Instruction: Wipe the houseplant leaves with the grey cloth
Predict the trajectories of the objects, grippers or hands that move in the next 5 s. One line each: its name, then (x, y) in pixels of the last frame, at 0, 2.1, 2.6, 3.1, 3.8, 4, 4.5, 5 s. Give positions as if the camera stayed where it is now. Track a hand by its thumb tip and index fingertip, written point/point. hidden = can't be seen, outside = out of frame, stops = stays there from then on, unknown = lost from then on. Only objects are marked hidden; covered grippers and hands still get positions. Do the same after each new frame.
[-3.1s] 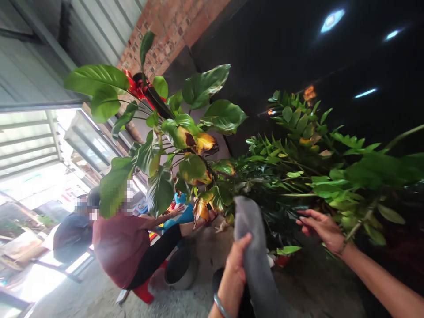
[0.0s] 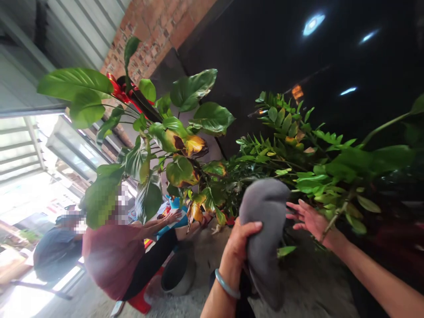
grey cloth: (265, 234) (253, 270) (255, 264) (249, 255) (277, 266) (257, 237) (272, 273) (269, 269)
left hand: (264, 227)/(263, 216) (246, 260)/(249, 262) (251, 251)/(248, 250) (243, 233)/(244, 237) (280, 265)/(278, 253) (256, 234)/(254, 217) (270, 274)/(273, 261) (268, 268)/(272, 257)
right hand: (297, 200)/(285, 205) (289, 219)/(287, 216) (284, 222)/(277, 216) (284, 216)/(278, 210) (291, 205)/(282, 211) (290, 206)/(282, 211) (289, 208)/(284, 209) (311, 228)/(325, 234)

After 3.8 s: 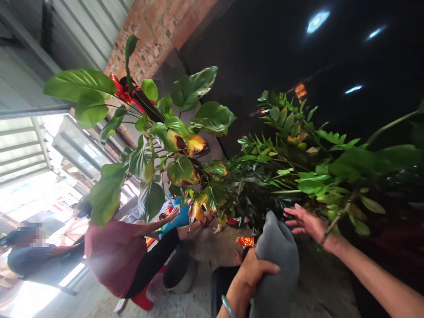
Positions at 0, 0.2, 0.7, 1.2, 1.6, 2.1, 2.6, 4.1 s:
grey cloth: (278, 265) (258, 236) (273, 272) (270, 268) (254, 232) (265, 238) (275, 239) (271, 265)
left hand: (281, 265)/(279, 253) (257, 233)/(255, 216) (270, 273)/(274, 260) (269, 267)/(273, 256) (252, 241)/(250, 220) (267, 234)/(263, 222) (276, 242)/(276, 226) (273, 270)/(270, 257)
right hand: (292, 205)/(283, 210) (291, 205)/(283, 211) (291, 208)/(285, 209) (313, 228)/(327, 234) (298, 211)/(303, 211) (296, 202)/(302, 203) unknown

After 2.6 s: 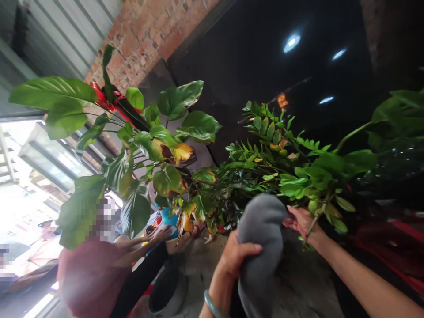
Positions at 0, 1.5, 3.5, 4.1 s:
grey cloth: (262, 248) (260, 276) hidden (223, 239)
left hand: (263, 251)/(262, 234) (262, 281)/(258, 268) unknown

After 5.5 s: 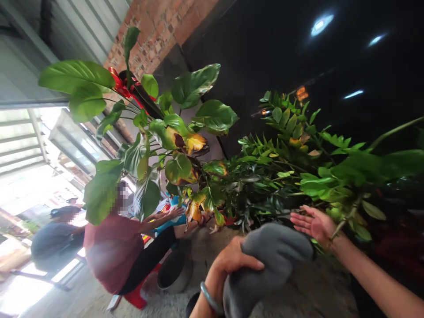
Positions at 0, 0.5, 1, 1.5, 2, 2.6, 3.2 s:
grey cloth: (266, 263) (261, 269) (255, 272) (250, 268) (251, 255) (240, 244) (241, 242)
left hand: (260, 264)/(260, 248) (257, 267)/(257, 255) (247, 268)/(250, 253) (245, 250)/(243, 250) (246, 238)/(246, 238) (233, 228)/(237, 229) (231, 222)/(233, 226)

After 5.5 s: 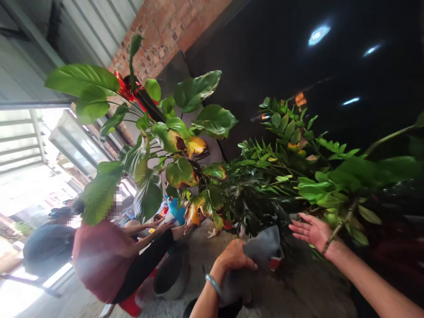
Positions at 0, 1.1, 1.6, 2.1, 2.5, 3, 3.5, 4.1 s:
grey cloth: (258, 256) (259, 270) (255, 273) (260, 262) (265, 285) (257, 272) (248, 257) (247, 235)
left hand: (257, 271)/(254, 260) (255, 282)/(254, 268) (247, 250)/(252, 253) (252, 247)/(256, 249) (259, 284)/(264, 288) unknown
right hand: (297, 217)/(296, 213) (295, 219)/(293, 214) (296, 220)/(294, 215) (293, 219)/(294, 216) (291, 220)/(291, 217) (292, 224)/(295, 223) (291, 216)/(294, 214) (295, 217)/(296, 215)

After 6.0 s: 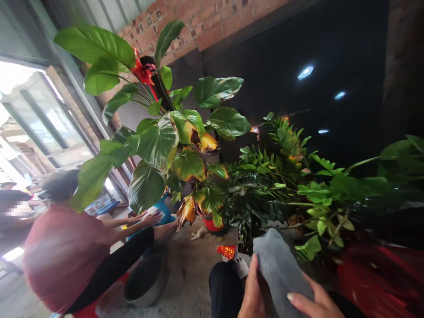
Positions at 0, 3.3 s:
grey cloth: (282, 272) (252, 242)
left hand: (256, 253)/(271, 258) (238, 232)/(240, 228)
right hand: (290, 287)/(284, 269) (243, 230)/(243, 231)

